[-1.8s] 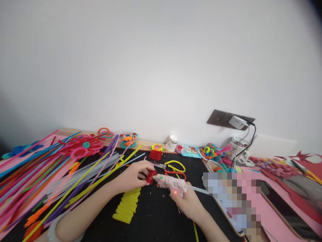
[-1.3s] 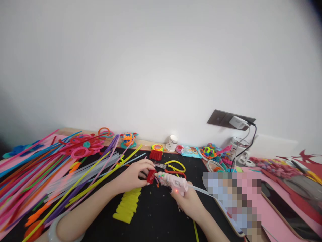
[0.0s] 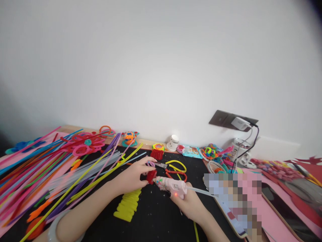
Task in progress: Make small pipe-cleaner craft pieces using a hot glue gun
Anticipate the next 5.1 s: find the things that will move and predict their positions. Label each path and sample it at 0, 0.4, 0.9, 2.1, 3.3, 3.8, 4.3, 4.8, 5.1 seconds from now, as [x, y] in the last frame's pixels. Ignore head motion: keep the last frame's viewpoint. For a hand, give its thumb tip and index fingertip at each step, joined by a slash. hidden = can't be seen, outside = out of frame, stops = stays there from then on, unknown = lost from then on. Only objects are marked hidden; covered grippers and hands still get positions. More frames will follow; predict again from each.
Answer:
pink hot glue gun: [173, 186] [174, 183] [174, 184] [173, 184] [175, 183] [173, 186] [175, 184] [183, 183] [181, 185]
left hand: [147, 180]/[158, 175] [147, 180]/[160, 174] [147, 180]/[159, 174] [147, 180]/[158, 176] [147, 185]/[160, 176] [146, 182]/[159, 177] [150, 179]/[159, 171] [156, 182]/[162, 168] [156, 187]/[162, 173]
right hand: [173, 194]/[168, 195] [173, 190]/[171, 195] [173, 192]/[169, 194] [173, 192]/[168, 193] [174, 191]/[173, 196] [173, 193]/[169, 195] [174, 192]/[172, 196] [177, 188]/[176, 194] [177, 191]/[176, 196]

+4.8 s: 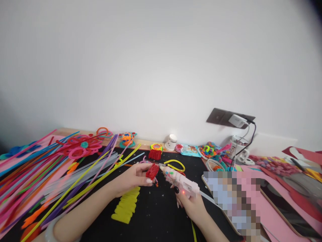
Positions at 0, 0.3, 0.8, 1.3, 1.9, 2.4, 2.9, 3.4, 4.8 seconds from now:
pink hot glue gun: [181, 182] [179, 184] [179, 183] [174, 190] [176, 184] [181, 182] [180, 184] [177, 190] [177, 189]
left hand: [154, 183]/[159, 168] [154, 187]/[160, 173] [152, 188]/[159, 176] [153, 187]/[158, 178] [153, 187]/[157, 180] [153, 184]/[158, 175] [154, 180]/[159, 173] [155, 180]/[161, 171] [155, 179]/[159, 168]
right hand: [175, 188]/[174, 193] [175, 191]/[174, 196] [176, 192]/[175, 196] [174, 197]/[174, 201] [175, 192]/[173, 197] [176, 189]/[175, 192] [177, 190]/[176, 194] [175, 196]/[178, 201] [175, 196]/[174, 199]

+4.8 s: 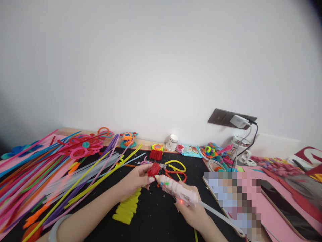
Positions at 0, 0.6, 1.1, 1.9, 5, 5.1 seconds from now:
right hand: [177, 197]/[176, 200] [176, 191]/[177, 199] [177, 195]/[176, 199] [176, 191]/[173, 191] unknown

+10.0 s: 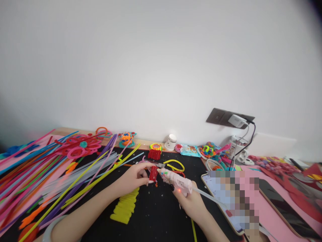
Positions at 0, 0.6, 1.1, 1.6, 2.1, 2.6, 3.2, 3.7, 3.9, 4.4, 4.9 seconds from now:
right hand: [176, 186]/[173, 189] [176, 190]/[175, 196] [176, 189]/[172, 192] [176, 191]/[175, 195] [176, 188]/[174, 191] [175, 189]/[175, 196] [176, 188]/[178, 196] [174, 189]/[176, 196] stops

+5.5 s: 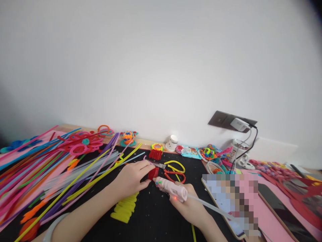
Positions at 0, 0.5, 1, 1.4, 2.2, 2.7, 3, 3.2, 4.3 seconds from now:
pink hot glue gun: [173, 188] [173, 188] [174, 187] [174, 188] [179, 171] [178, 173] stops
red folded pipe-cleaner piece: [153, 173] [153, 175] [152, 171] [152, 170] [142, 153] [139, 152] [140, 152] [140, 151] [151, 165]
yellow zigzag pipe-cleaner piece: [125, 206] [125, 206] [125, 206] [125, 206] [125, 206] [125, 206] [125, 206] [125, 206] [176, 190]
left hand: [148, 177]/[155, 168] [148, 178]/[156, 170] [148, 174]/[154, 165] [148, 175]/[154, 165] [139, 154]/[141, 156] [135, 151]/[144, 157] [135, 152]/[144, 157] [135, 152]/[143, 156] [149, 171]/[152, 159]
right hand: [173, 194]/[176, 199] [173, 193]/[178, 199] [173, 193]/[178, 198] [173, 193]/[177, 198] [184, 180]/[182, 170] [181, 174]/[177, 171] [162, 184]/[156, 177] [143, 197]/[141, 187] [173, 194]/[175, 187]

